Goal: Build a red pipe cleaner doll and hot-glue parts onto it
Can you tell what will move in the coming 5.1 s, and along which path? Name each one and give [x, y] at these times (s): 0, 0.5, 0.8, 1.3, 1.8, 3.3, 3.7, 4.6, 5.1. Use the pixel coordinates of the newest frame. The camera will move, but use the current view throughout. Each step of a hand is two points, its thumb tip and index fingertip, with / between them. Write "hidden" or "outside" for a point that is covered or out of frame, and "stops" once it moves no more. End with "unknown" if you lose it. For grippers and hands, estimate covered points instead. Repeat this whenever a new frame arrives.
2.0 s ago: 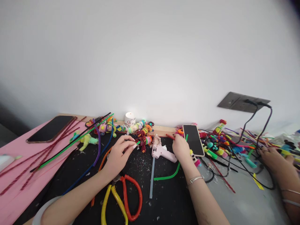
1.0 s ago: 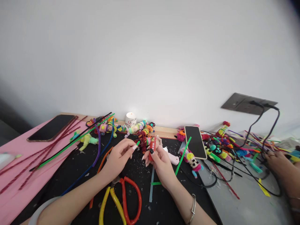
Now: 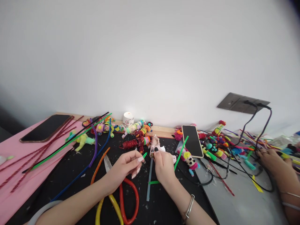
right hand: [156, 150]/[158, 163] [153, 153]/[151, 164] [151, 152]/[152, 165] [152, 152]/[155, 164] [152, 152]/[153, 166] [151, 154]/[147, 166] [148, 155]/[147, 166] stops

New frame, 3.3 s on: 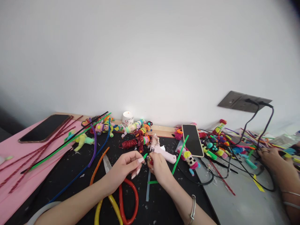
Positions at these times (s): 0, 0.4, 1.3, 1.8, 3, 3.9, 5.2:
short green pipe cleaner piece: [145, 156] [145, 156] [145, 156] [145, 156] [146, 162] [146, 159] [145, 159]
left hand: [144, 158]/[141, 165] [145, 158]/[141, 165] [145, 158]/[141, 166] [145, 158]/[141, 165] [144, 166]/[142, 168] [143, 164]/[142, 165] [144, 163]/[140, 164]
right hand: [150, 154]/[147, 166] [148, 155]/[147, 165] [149, 153]/[147, 165] [148, 155]/[148, 167] [154, 150]/[154, 165] [154, 153]/[152, 164] [153, 148]/[153, 166]

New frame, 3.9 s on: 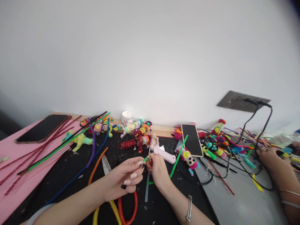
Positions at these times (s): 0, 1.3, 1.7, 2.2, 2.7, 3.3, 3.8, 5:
red lighter: [150, 161] [151, 159] [159, 156] [158, 157] [149, 160] [149, 162] [152, 158] [148, 160]
left hand: [142, 164]/[141, 166] [143, 163]/[139, 165] [140, 162]/[139, 163] [140, 161]/[138, 163] [142, 161]/[139, 164] [142, 161]/[140, 163] [142, 156]/[138, 163] [138, 164]/[141, 166]
right hand: [153, 153]/[151, 164] [152, 148]/[152, 166] [162, 146]/[160, 163] [159, 148]/[158, 164] [150, 152]/[151, 166] [152, 154]/[151, 166] [153, 148]/[153, 167] [150, 154]/[152, 166]

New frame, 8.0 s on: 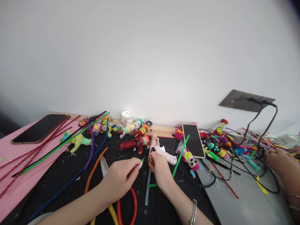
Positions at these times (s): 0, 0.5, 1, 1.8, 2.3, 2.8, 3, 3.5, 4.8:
red lighter: [151, 159] [169, 136] [170, 134] [126, 167] [132, 168] stops
short green pipe cleaner piece: [143, 160] [137, 151] [133, 146] [127, 142] [135, 152] [137, 156] stops
left hand: [138, 165]/[142, 166] [136, 152]/[138, 158] [134, 148]/[133, 153] [126, 145]/[127, 149] [133, 153]/[134, 159] [133, 157]/[136, 162] stops
right hand: [152, 149]/[154, 167] [167, 141]/[166, 140] [172, 136]/[167, 132] [137, 164]/[128, 158] [141, 158]/[140, 155] [140, 157]/[140, 156] [140, 157]/[140, 156] [140, 157]/[140, 156] [143, 158]/[139, 157]

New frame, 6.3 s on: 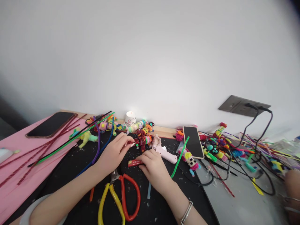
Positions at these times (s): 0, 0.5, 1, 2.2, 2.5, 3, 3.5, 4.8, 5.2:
red lighter: [135, 162] [137, 160] [144, 150] [156, 150] [156, 150] [158, 151] [158, 152] [157, 152] [151, 154]
short green pipe cleaner piece: [135, 144] [133, 140] [131, 136] [142, 148] [143, 148] [143, 150] [143, 150] [142, 147] [142, 147]
left hand: [131, 142]/[133, 144] [131, 139]/[130, 139] [128, 135]/[127, 135] [138, 146]/[137, 147] [138, 147]/[137, 148] [136, 148]/[138, 146] [136, 150]/[141, 149] [135, 148]/[139, 149] [135, 148]/[138, 150]
right hand: [140, 165]/[136, 160] [141, 162]/[137, 160] [143, 156]/[142, 148] [147, 148]/[147, 149] [146, 149]/[146, 149] [147, 148]/[147, 149] [147, 148]/[147, 149] [146, 150]/[146, 149] [154, 143]/[148, 160]

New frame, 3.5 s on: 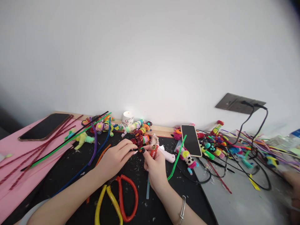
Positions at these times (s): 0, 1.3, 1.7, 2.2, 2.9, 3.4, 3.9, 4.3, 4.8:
red lighter: [154, 152] [153, 152] [147, 154] [145, 155] [146, 156] [145, 156] [144, 156] [145, 156] [147, 154]
left hand: [133, 150]/[138, 149] [132, 148]/[136, 149] [132, 148]/[135, 150] [134, 150]/[138, 152] [134, 151]/[138, 152] [133, 151]/[138, 153] [134, 151]/[138, 153] [134, 152]/[139, 154] [139, 152]/[140, 155]
right hand: [144, 148]/[144, 149] [143, 149]/[144, 149] [151, 143]/[145, 160] [147, 148]/[144, 161] [147, 147]/[145, 163] [145, 149]/[143, 161] [145, 149]/[143, 162] [145, 149]/[143, 161] [149, 146]/[146, 161]

